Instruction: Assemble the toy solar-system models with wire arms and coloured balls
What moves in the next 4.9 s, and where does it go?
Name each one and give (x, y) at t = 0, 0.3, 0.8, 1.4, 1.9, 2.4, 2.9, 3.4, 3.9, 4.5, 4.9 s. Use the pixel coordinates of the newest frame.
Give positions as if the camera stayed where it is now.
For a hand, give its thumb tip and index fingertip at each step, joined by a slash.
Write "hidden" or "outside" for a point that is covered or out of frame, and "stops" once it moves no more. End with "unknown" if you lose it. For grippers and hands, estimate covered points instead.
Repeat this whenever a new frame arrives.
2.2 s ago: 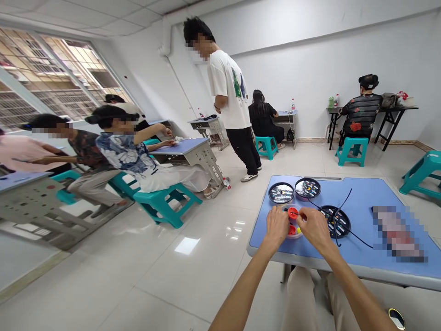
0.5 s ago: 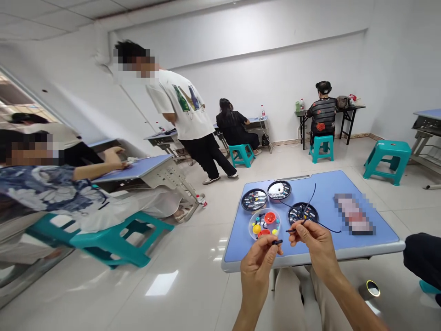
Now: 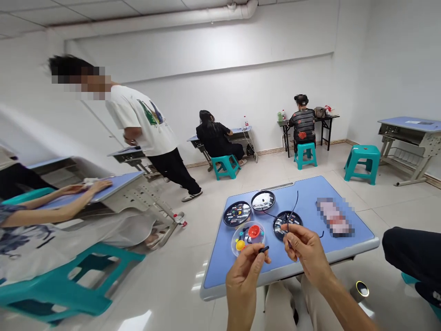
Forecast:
black wire arm: (287, 226) (289, 236) (291, 252) (306, 221) (304, 238) (302, 238) (294, 241) (296, 213) (295, 202) stops
small dark connector peg: (264, 249) (281, 247) (279, 244) (277, 243) (281, 243) (280, 245) (283, 249) (287, 218) (287, 210) (287, 211) hidden
left hand: (262, 255)/(263, 249) (279, 249)/(283, 245) (279, 246)/(281, 240) (277, 246)/(277, 242) (279, 247)/(279, 243) (280, 249)/(280, 244) (281, 254)/(283, 248) (290, 223)/(288, 215) (286, 213)/(287, 209) stops
right hand: (287, 233)/(283, 232) (287, 244)/(288, 249) (294, 250)/(286, 239) (304, 228)/(298, 231) (296, 231)/(292, 238) (296, 232)/(291, 239) (292, 237)/(291, 248) (293, 214)/(298, 217) (289, 208)/(293, 210) (289, 210)/(292, 209) (297, 202)/(292, 194)

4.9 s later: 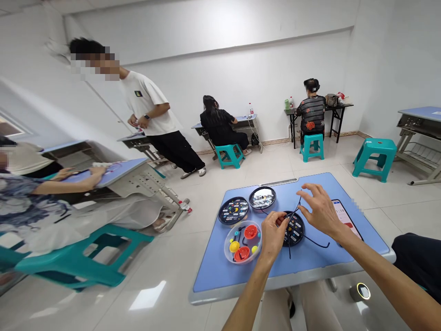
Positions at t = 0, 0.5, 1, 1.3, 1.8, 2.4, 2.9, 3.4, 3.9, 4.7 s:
black wire arm: hidden hidden hidden hidden hidden hidden (232, 233) (233, 234) (241, 249) (271, 288)
small dark connector peg: hidden hidden hidden hidden hidden hidden hidden hidden (225, 276) (263, 287)
left hand: (287, 218)/(289, 216) (287, 222)/(289, 221) (287, 225)/(289, 220) (261, 239)/(266, 234) (224, 262)/(229, 253) (225, 262)/(230, 252) (222, 257)/(228, 251) (239, 237)/(246, 242) (222, 282)/(229, 278) (262, 296)/(265, 285)
right hand: (300, 205)/(294, 196) (289, 217)/(290, 221) (293, 214)/(292, 218) (262, 222)/(261, 229) (240, 240)/(239, 244) (244, 240)/(244, 242) (239, 230)/(242, 236) (231, 238)/(239, 244) (237, 264)/(247, 272) (267, 295)/(266, 289)

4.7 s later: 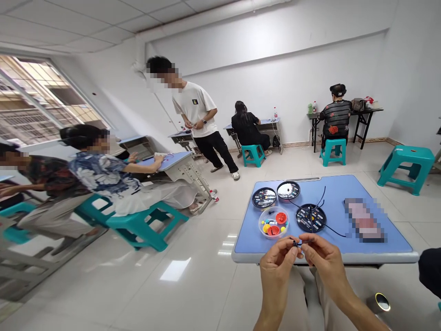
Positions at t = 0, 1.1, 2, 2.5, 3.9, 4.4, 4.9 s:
black wire arm: (302, 244) (324, 236) (320, 246) (318, 244) (311, 191) (307, 195) (305, 196)
small dark connector peg: (296, 243) (303, 245) (310, 246) (311, 246) (309, 198) (310, 202) hidden
left hand: (296, 247)/(296, 243) (303, 249)/(302, 242) (309, 249)/(310, 245) (309, 249)/(311, 243) (310, 200)/(312, 198) (312, 204)/(312, 204) (310, 204)/(311, 206)
right hand: (300, 245)/(298, 246) (319, 238)/(317, 248) (325, 244)/(323, 254) (321, 242)/(319, 256) (313, 195)/(313, 197) (312, 197)/(308, 197) (310, 199)/(306, 199)

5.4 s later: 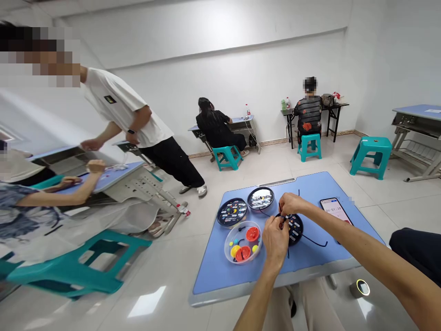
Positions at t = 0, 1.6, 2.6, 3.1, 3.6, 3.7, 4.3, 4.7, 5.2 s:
black wire arm: hidden hidden (268, 241) (269, 239) (267, 238) (266, 236) (265, 232) (263, 233) (268, 263)
small dark connector peg: hidden hidden hidden hidden hidden hidden hidden (236, 239) (255, 268)
red plastic half-sphere: (243, 254) (243, 254) (243, 254) (241, 245) (240, 240) (240, 243) (243, 247) stops
left hand: (284, 219)/(286, 225) (215, 266)/(223, 264) (235, 237)/(243, 236) (231, 243)/(234, 249) (234, 242)/(238, 246) (237, 241)/(236, 248) unknown
right hand: (278, 209)/(279, 203) (244, 236)/(242, 241) (273, 243)/(270, 250) (273, 239)/(271, 249) (273, 238)/(271, 247) (272, 236)/(270, 245) (267, 234)/(265, 236) (260, 240)/(261, 238) (279, 263)/(272, 257)

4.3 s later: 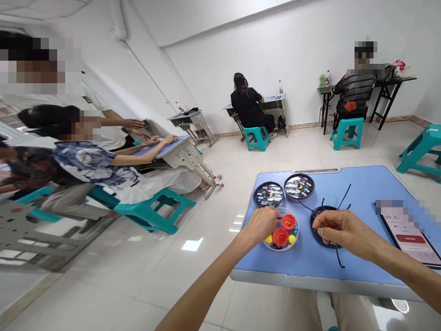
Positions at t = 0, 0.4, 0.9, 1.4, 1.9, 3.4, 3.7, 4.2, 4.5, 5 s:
black wire arm: (316, 230) (320, 235) (335, 282) (356, 283) (360, 288) (366, 275) (360, 274) (357, 279) (354, 279) (357, 233)
small dark connector peg: hidden (287, 233) (313, 276) (326, 283) (329, 270) (336, 275) (337, 276) (339, 277) (345, 279) (345, 234)
right hand: (320, 234)/(316, 235) (316, 242)/(315, 239) (353, 285)/(337, 271) (365, 278)/(349, 271) (367, 295)/(357, 281) (364, 277)/(355, 279) (360, 276)/(354, 286) (360, 274)/(357, 289) (353, 273)/(354, 297) (354, 241)/(350, 244)

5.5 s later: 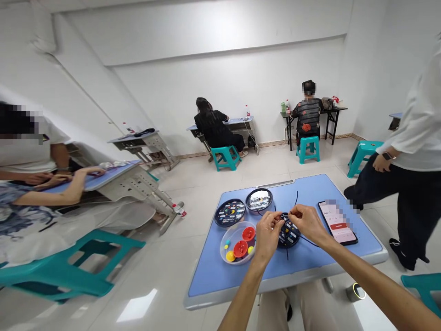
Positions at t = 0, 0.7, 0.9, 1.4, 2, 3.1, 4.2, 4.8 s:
black wire arm: (289, 214) (287, 219) (285, 219) (291, 218) hidden (283, 223) hidden hidden
black wire arm: hidden hidden hidden hidden hidden hidden (293, 235) (287, 252)
red plastic half-sphere: (240, 248) (240, 248) (240, 248) (240, 248) (238, 253) (238, 238) (233, 235) (233, 235)
left hand: (282, 220)/(285, 214) (281, 221)/(289, 220) (282, 223)/(289, 220) (278, 227)/(280, 218) (224, 258)/(230, 253) (220, 257)/(230, 260) (245, 255)/(231, 255) (237, 253)/(235, 254)
right hand: (292, 215)/(289, 220) (295, 221)/(285, 225) (294, 221)/(285, 225) (297, 220)/(291, 217) (236, 255)/(237, 251) (242, 233)/(242, 240) (293, 235)/(293, 236) (292, 261)/(284, 251)

